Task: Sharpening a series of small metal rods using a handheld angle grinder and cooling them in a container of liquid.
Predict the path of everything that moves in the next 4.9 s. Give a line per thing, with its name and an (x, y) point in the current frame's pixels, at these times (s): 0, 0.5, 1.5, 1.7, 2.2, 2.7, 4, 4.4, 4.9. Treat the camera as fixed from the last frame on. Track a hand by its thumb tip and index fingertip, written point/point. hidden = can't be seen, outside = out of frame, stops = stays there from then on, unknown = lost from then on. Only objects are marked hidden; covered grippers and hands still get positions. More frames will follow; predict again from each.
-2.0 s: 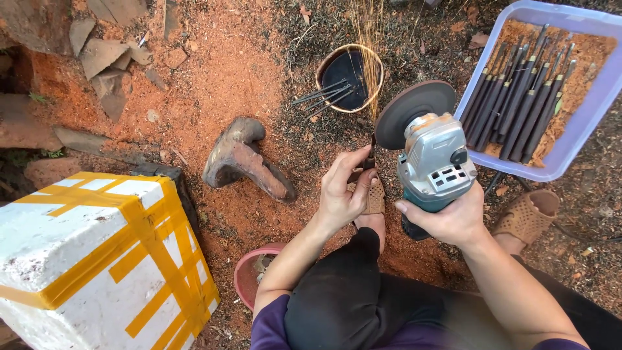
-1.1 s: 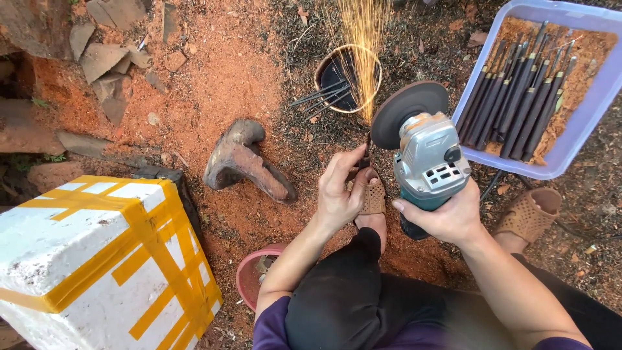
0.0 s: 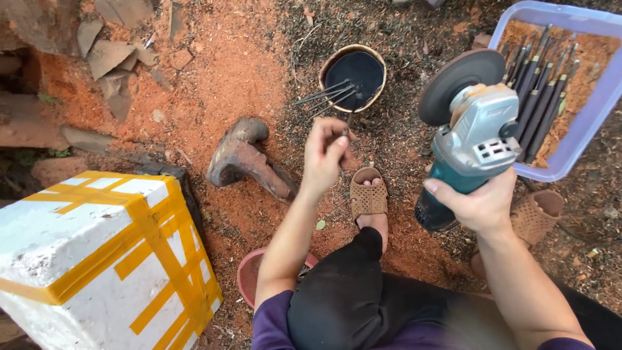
teal angle grinder: (469, 141) (435, 172) (417, 175) (417, 174) (415, 174) (415, 173) (453, 143) (466, 141) (448, 157)
dark-handled carving chisel: (344, 136) (340, 168) (342, 168) (342, 168) (341, 167) (342, 167) (338, 110) (347, 94) (354, 160)
left hand: (343, 141)/(343, 127) (351, 169)/(350, 160) (351, 169)/(351, 160) (351, 168)/(350, 159) (350, 167)/(350, 158) (350, 168)/(349, 158) (344, 112)/(342, 104) (348, 99)/(346, 92) (354, 152)/(356, 147)
right hand: (433, 188)/(456, 146) (406, 221)/(421, 183) (392, 219)/(406, 196) (390, 218)/(405, 198) (390, 217)/(408, 193) (391, 217)/(409, 192) (409, 187)/(435, 156) (431, 184)/(446, 148) (410, 206)/(432, 166)

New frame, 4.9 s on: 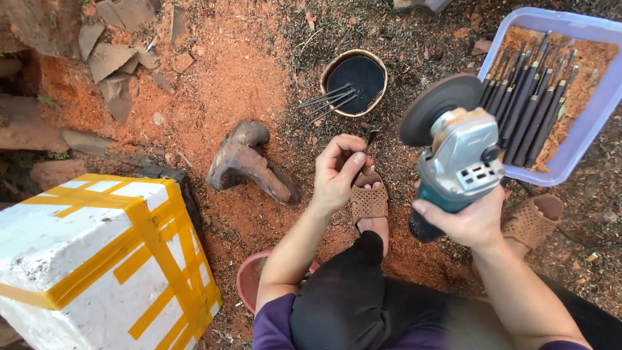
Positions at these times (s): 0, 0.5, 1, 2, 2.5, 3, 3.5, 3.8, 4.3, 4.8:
teal angle grinder: (457, 160) (430, 173) (429, 173) (501, 142) (521, 157) (539, 168) outside outside outside (616, 235)
dark-handled carving chisel: (361, 161) (361, 159) (363, 160) (357, 92) (349, 173) (350, 239) (353, 130) (360, 115) (312, 107) (227, 71)
left hand: (361, 153)/(363, 148) (360, 157)/(360, 153) (361, 158)/(361, 155) (354, 92)/(350, 89) (354, 149)/(354, 143) (337, 210)/(341, 196) (357, 121)/(354, 106) (360, 121)/(364, 104) (299, 132)/(304, 112) (114, 6)/outside
right hand: (417, 209)/(440, 169) (401, 218)/(419, 188) (404, 215)/(421, 189) (461, 182)/(486, 141) (481, 198)/(514, 142) (508, 198)/(529, 143) (599, 191)/outside outside outside outside/(577, 183)

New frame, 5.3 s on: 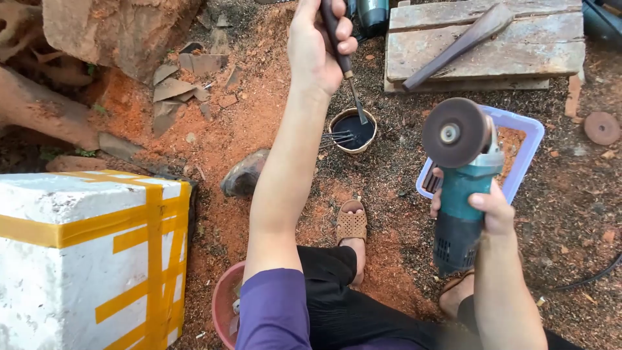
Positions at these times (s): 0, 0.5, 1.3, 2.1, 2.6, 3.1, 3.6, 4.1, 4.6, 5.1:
teal angle grinder: (466, 180) (444, 198) (432, 195) stops
dark-handled carving chisel: (341, 53) (363, 63) (381, 73) stops
left hand: outside outside/(363, 18) (370, 11)/(384, 30) (372, 8)/(386, 26) (371, 9)/(382, 19) (374, 11)/(382, 17) (373, 11)/(386, 26) (374, 12)/(383, 23) (373, 14)/(381, 22) (370, 14)/(381, 30)
right hand: (475, 203)/(448, 157) (445, 231)/(434, 172) (429, 229)/(423, 171) (431, 225)/(426, 162) stops

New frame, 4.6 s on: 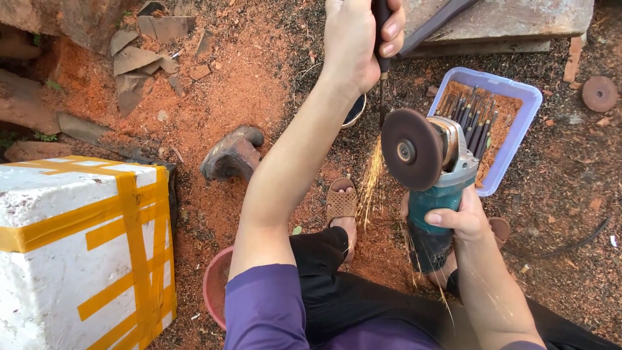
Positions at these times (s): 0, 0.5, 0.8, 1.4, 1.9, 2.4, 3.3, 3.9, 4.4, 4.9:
teal angle grinder: (435, 185) (435, 185) (434, 184) (433, 184) (449, 177) (481, 144) (429, 178) (425, 178) stops
dark-handled carving chisel: (383, 53) (379, 53) (382, 53) (380, 54) (371, 47) (339, 44) (375, 51) stops
left hand: outside outside outside outside outside outside outside outside/(380, 2) stops
right hand: (431, 221)/(428, 158) (430, 221)/(428, 157) (429, 220)/(427, 158) (428, 221)/(423, 162) (448, 213)/(443, 153) (489, 152)/(459, 127) (419, 215)/(412, 171) (417, 213)/(412, 169) stops

